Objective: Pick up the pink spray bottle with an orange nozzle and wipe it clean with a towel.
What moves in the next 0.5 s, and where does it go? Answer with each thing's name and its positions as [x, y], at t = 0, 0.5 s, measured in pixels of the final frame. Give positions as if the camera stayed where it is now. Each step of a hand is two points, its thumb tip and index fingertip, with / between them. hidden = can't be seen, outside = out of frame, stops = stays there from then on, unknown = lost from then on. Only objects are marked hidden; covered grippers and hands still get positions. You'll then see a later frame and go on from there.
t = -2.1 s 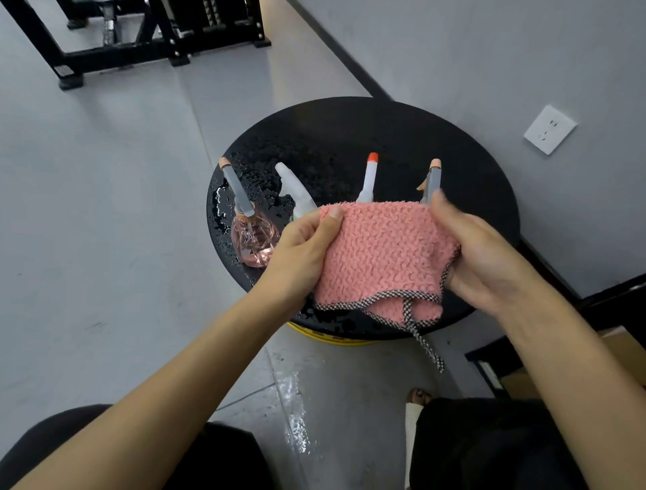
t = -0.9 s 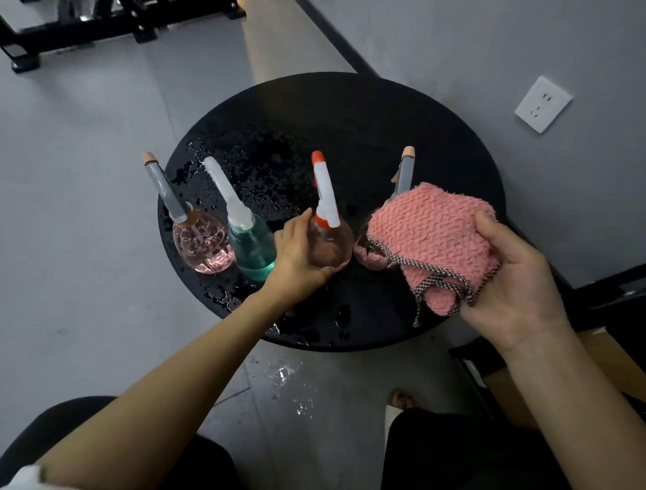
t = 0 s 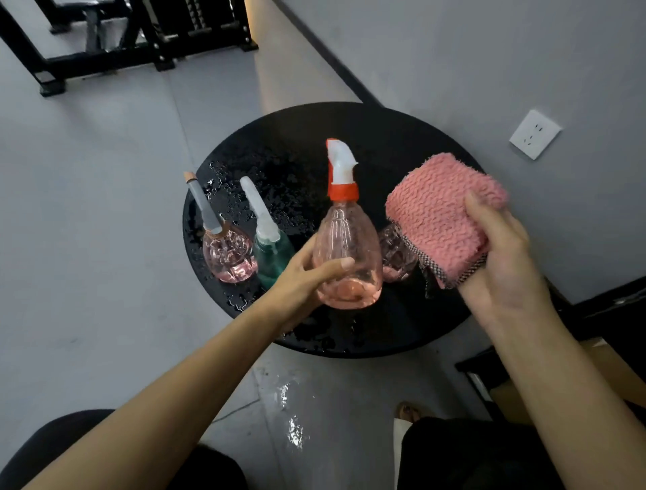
pink towel with checkered trim: [442, 214] [309, 220]
pink spray bottle with orange and white nozzle: [347, 242] [282, 303]
left hand: [357, 270]/[355, 240] [273, 228]/[345, 233]
right hand: [463, 195]/[453, 178] [335, 241]/[319, 194]

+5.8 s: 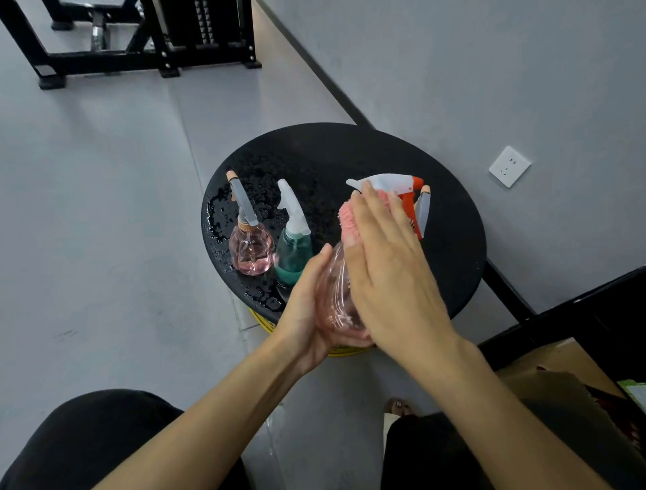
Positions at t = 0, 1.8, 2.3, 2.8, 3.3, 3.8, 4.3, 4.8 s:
pink towel with checkered trim: hidden [327, 209] [348, 178] [372, 144] [345, 174] stops
pink spray bottle with orange and white nozzle: hidden [319, 273] [331, 267] [341, 259] [343, 267] stops

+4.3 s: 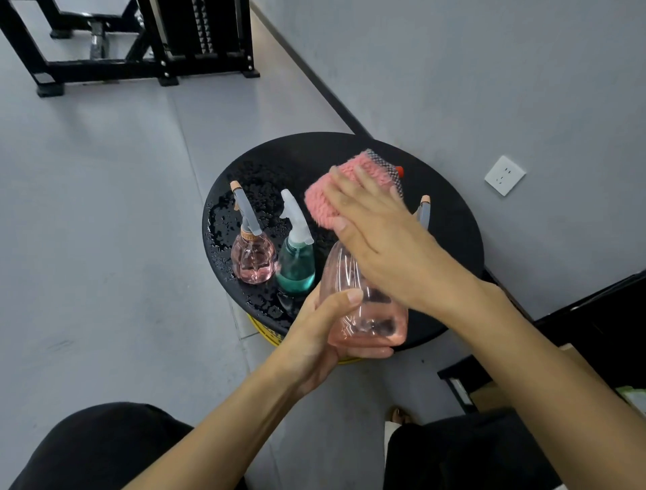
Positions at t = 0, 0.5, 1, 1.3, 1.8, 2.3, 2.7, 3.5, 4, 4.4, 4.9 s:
pink towel with checkered trim: [346, 182] [349, 183] [345, 192] [378, 183] [359, 180] [358, 181] [363, 179] [357, 185] [362, 179] [354, 182] [362, 180]
left hand: [374, 300]/[377, 275] [373, 301]/[377, 275] [374, 303]/[374, 274] [376, 299]/[370, 274] [377, 302]/[373, 268] [376, 301]/[380, 273] [373, 298]/[380, 271] [381, 309]/[376, 270] [384, 310]/[381, 275] [369, 305]/[375, 267] [371, 304]/[374, 269]
right hand: [338, 210]/[329, 168] [342, 211]/[338, 167] [336, 219]/[334, 178] [348, 207]/[394, 160] [339, 206]/[348, 154] [339, 205]/[344, 159] [344, 194]/[365, 152] [346, 196]/[360, 153] [331, 202]/[331, 161] [341, 204]/[351, 154] [349, 205]/[363, 161]

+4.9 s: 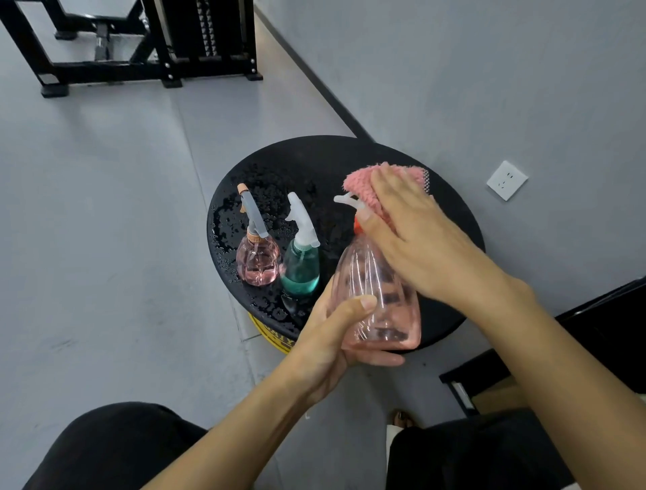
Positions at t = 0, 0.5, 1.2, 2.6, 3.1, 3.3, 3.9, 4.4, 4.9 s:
pink towel with checkered trim: [371, 185] [373, 188] [359, 190] [365, 184] [356, 207] [356, 223] [355, 240] stops
pink spray bottle with orange and white nozzle: [370, 280] [368, 282] [366, 282] [367, 275] [360, 268] [356, 268] [340, 269] [347, 265] [342, 268]
left hand: [381, 307]/[382, 272] [389, 311]/[382, 272] [392, 315]/[380, 271] [382, 310]/[376, 256] [377, 299]/[371, 261] [363, 293]/[365, 257] [367, 280]/[373, 263] [346, 253]/[370, 246] [345, 267]/[371, 257]
right hand: [359, 209]/[372, 166] [355, 213]/[375, 167] [352, 220]/[345, 179] [352, 214]/[360, 157] [379, 230]/[346, 187] [385, 252]/[350, 205] [344, 279]/[355, 210] [339, 282]/[343, 218] [342, 283]/[357, 214]

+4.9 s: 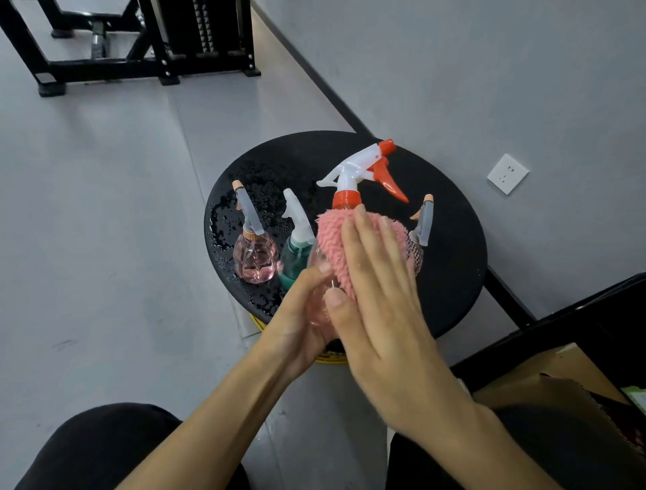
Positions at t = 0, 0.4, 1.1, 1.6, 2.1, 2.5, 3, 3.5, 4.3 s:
pink towel with checkered trim: [351, 239] [352, 226] [362, 237] [365, 243] [351, 240] [354, 240] [351, 246] [357, 236] [364, 233]
pink spray bottle with orange and white nozzle: [336, 265] [337, 259] [350, 262] [351, 265] [346, 262] [340, 265] [345, 262] [341, 266] [344, 272]
left hand: [339, 264]/[366, 254] [346, 264]/[370, 269] [332, 266]/[365, 286] [330, 266]/[362, 283] [323, 269]/[346, 292] [333, 279]/[362, 283] [338, 288]/[355, 295] [338, 276]/[368, 263] [341, 279]/[373, 276]
right hand: [334, 281]/[350, 209] [342, 257]/[361, 192] [326, 285]/[340, 211] [326, 287]/[344, 212] [319, 275]/[333, 207] [326, 282]/[354, 205] [319, 297]/[330, 218] [337, 273]/[349, 205] [345, 256]/[353, 196]

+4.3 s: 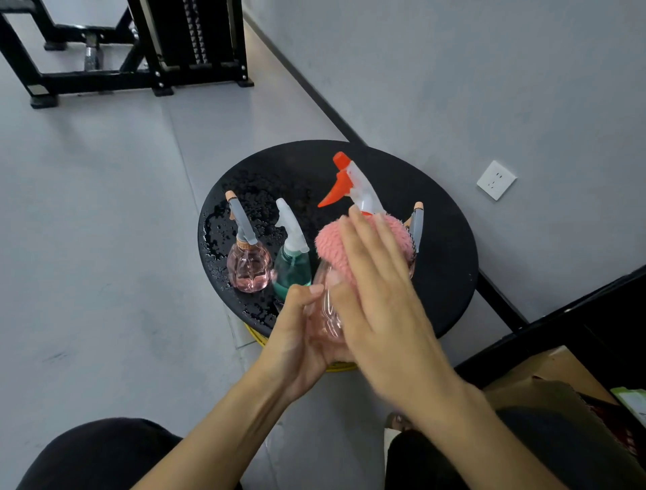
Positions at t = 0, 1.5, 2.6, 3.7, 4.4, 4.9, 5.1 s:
pink towel with checkered trim: [353, 242] [345, 253] [320, 180] [347, 183] [337, 186] [334, 186] [325, 183]
pink spray bottle with orange and white nozzle: [335, 281] [335, 275] [341, 284] [344, 294] [355, 293] [338, 293] [334, 292]
left hand: [332, 288]/[364, 284] [325, 287]/[353, 286] [339, 306]/[372, 286] [352, 316]/[375, 288] [362, 325]/[378, 291] [362, 315]/[372, 275] [355, 317]/[369, 278]
right hand: [335, 265]/[343, 206] [332, 302]/[316, 235] [317, 208]/[319, 158] [320, 242]/[322, 186] [337, 216]/[344, 165] [310, 234]/[298, 185] [311, 230]/[297, 187]

